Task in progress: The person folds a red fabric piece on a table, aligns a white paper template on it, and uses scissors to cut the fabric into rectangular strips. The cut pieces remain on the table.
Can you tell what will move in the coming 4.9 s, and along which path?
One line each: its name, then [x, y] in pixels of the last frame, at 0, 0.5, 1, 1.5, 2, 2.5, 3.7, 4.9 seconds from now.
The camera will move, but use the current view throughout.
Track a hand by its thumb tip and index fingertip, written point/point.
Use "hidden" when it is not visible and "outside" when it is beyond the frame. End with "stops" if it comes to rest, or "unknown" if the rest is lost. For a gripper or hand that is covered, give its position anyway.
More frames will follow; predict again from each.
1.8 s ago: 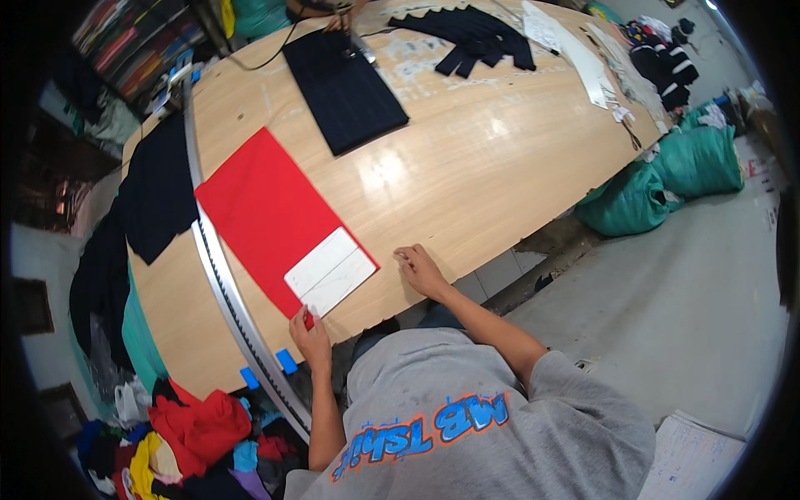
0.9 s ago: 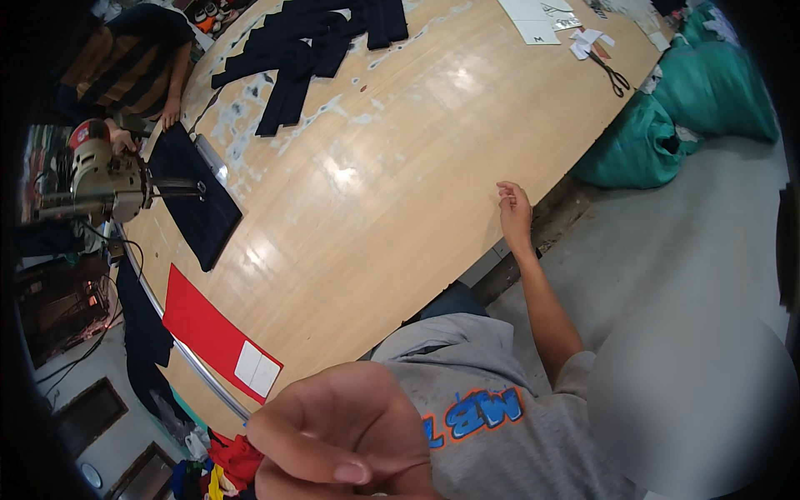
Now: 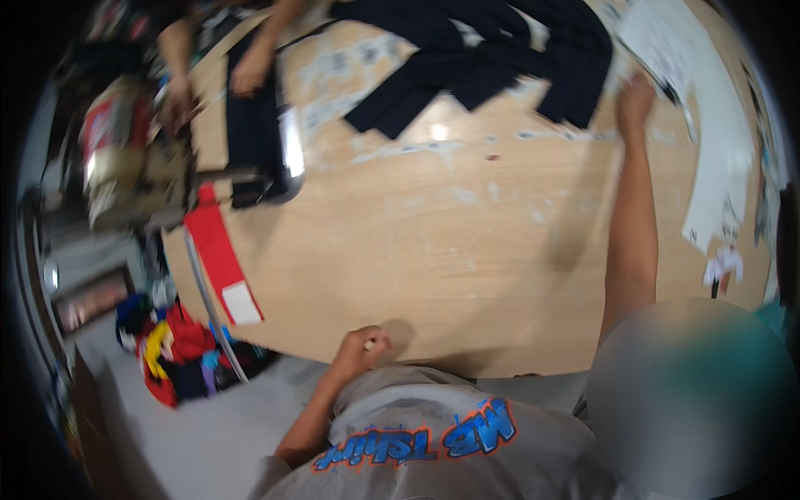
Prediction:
small pink tailor's chalk: [492, 157] [492, 157] [492, 157] [484, 153] [497, 273] hidden [290, 314] [240, 305]
left hand: [385, 340]/[386, 345] [338, 369]/[335, 373] [334, 374]/[342, 380] outside outside [267, 339]/[277, 334] [256, 303]/[241, 297] [253, 301]/[237, 295]
right hand: [615, 69]/[617, 62] [598, 154]/[601, 135] [535, 249]/[538, 230] [515, 143]/[515, 126] [530, 251]/[534, 237] [462, 285]/[465, 264] [324, 305]/[329, 295] [268, 292]/[276, 286]

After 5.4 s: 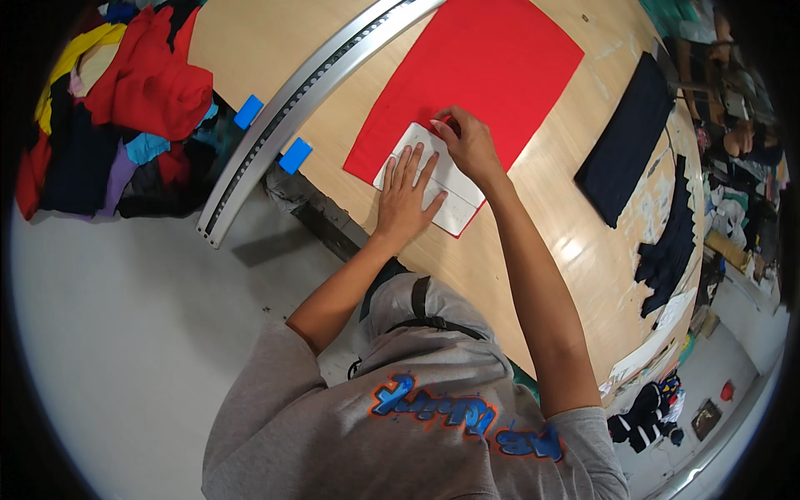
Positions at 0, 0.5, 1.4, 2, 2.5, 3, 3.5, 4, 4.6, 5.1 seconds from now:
white paper template: [431, 179] [431, 179] [431, 179] [431, 179] [431, 179] [431, 179] [440, 179] [454, 166] [475, 115] [473, 117]
small pink tailor's chalk: [435, 121] [418, 122] [521, 184] [429, 116] [421, 115] [450, 164] [473, 208] [485, 194] [508, 145] [506, 148]
left hand: [445, 194]/[433, 153] [454, 201]/[430, 158] [447, 209]/[439, 168] [448, 204]/[441, 168] [459, 211]/[446, 166] [454, 200]/[444, 164] [404, 174]/[391, 148] [407, 149]/[407, 130] [425, 88]/[428, 75] [423, 94]/[428, 81]
right hand: [437, 123]/[444, 122] [420, 128]/[426, 124] [524, 183]/[525, 184] [430, 115]/[436, 112] [421, 116]/[423, 112] [386, 184]/[389, 179] [475, 207]/[472, 207] [489, 198]/[487, 196] [509, 145]/[509, 147] [508, 150]/[506, 152]

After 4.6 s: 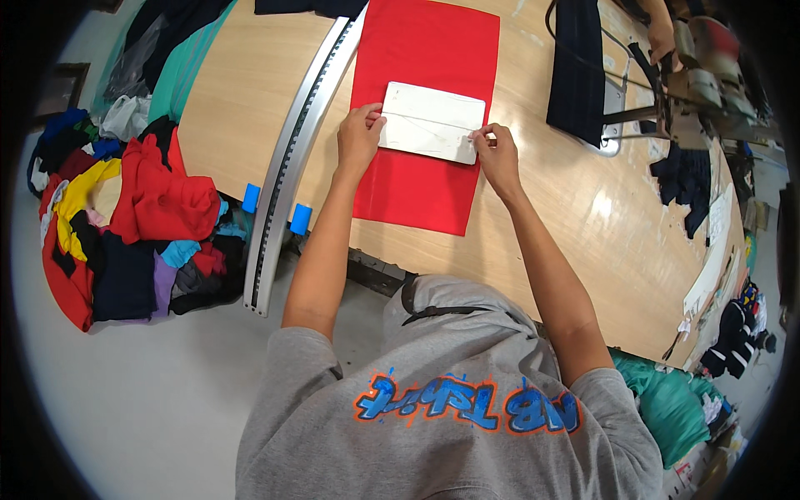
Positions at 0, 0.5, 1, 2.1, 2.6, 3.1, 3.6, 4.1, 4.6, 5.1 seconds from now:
small pink tailor's chalk: [475, 134] [476, 138] [477, 144] [477, 144] [489, 122] [416, 88] [403, 88] [519, 118] [405, 88] [429, 107]
left hand: [382, 120]/[381, 107] [384, 126]/[383, 113] [385, 128]/[384, 113] [386, 129]/[384, 114] [443, 135]/[428, 105] [453, 140]/[432, 110] [454, 141]/[431, 113] stops
right hand: [475, 134]/[477, 136] [478, 139]/[479, 141] [479, 144]/[481, 144] [479, 145]/[481, 138] [494, 123]/[495, 122] [416, 83]/[420, 81] [409, 91]/[409, 87] [527, 119]/[518, 113] [409, 87]/[414, 84] [394, 105]/[392, 96]

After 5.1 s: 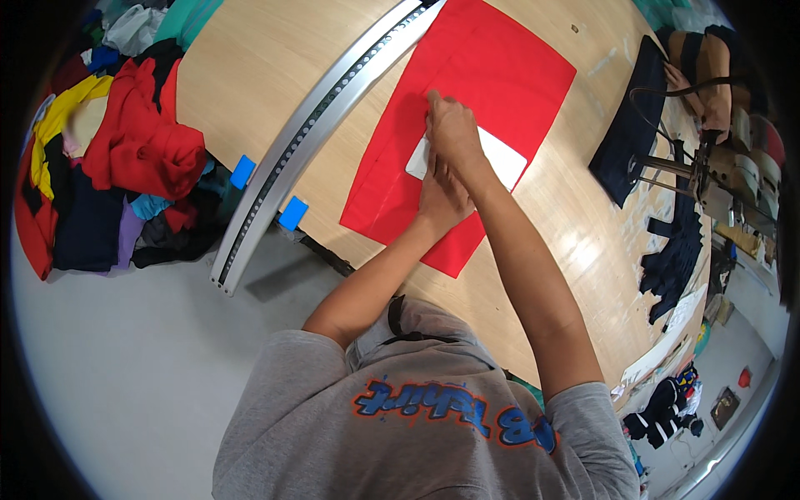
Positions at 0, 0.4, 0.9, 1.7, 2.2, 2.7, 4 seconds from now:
white paper template: [490, 159] [490, 159] [479, 166] [518, 98] stops
small pink tailor's chalk: [471, 137] [483, 161] [496, 189] [543, 124] [542, 129] stops
left hand: [484, 185]/[472, 145] [487, 180]/[473, 139] [433, 155]/[422, 129] [451, 69]/[455, 52] [449, 76]/[458, 64] [449, 80]/[458, 69] [434, 92]/[442, 73]
right hand: [433, 119]/[435, 107] [418, 164]/[422, 161] [507, 189]/[504, 191] [552, 122]/[544, 128] [549, 129]/[542, 131] stops

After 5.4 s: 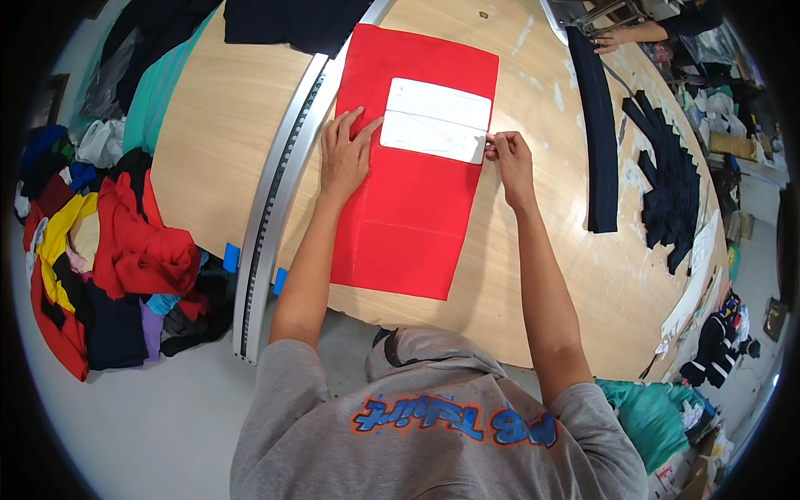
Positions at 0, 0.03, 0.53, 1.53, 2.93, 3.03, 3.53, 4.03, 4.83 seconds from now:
white paper template: [435, 120] [434, 120] [433, 121] [433, 121] [433, 121] [433, 121] [433, 121] [434, 117] [388, 360]
small pink tailor's chalk: [489, 137] [488, 137] [444, 107] [384, 97] [410, 78] [433, 84] [497, 162] [492, 293] hidden
left hand: [365, 141]/[380, 120] [365, 141]/[380, 120] [440, 159]/[434, 132] [454, 157]/[441, 131] [435, 142]/[433, 117] [437, 143]/[433, 117] [421, 129]/[415, 110] [401, 131]/[373, 110] [323, 344]/[329, 330]
right hand: [499, 133]/[493, 139] [499, 133]/[493, 139] [449, 103]/[451, 105] [396, 102]/[389, 99] [414, 77]/[415, 71] [434, 81]/[434, 76] [505, 165]/[504, 166] [497, 294]/[498, 292] [465, 310]/[462, 292]

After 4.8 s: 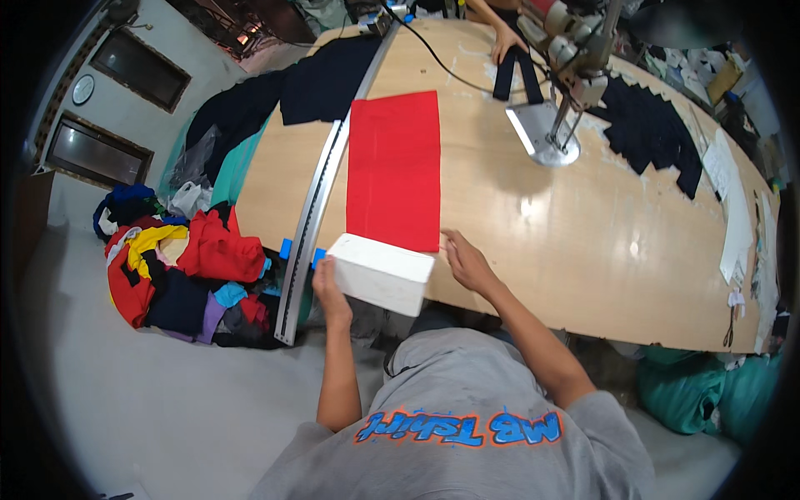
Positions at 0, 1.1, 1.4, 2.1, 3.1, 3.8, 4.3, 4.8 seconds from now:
white paper template: [379, 274] [316, 231] [353, 170] [415, 110] [415, 103] [425, 115] [416, 106] [415, 105]
small pink tailor's chalk: hidden [430, 154] [417, 143] [448, 104] hidden hidden hidden hidden
left hand: [330, 259]/[339, 256] [292, 194]/[312, 195] [321, 153]/[332, 156] [393, 106]/[383, 117] [388, 110]/[387, 100] [384, 111]/[384, 103] stops
right hand: [450, 246]/[447, 236] [431, 147]/[436, 153] [422, 135]/[415, 147] [448, 100]/[454, 106] [442, 104]/[447, 105] stops

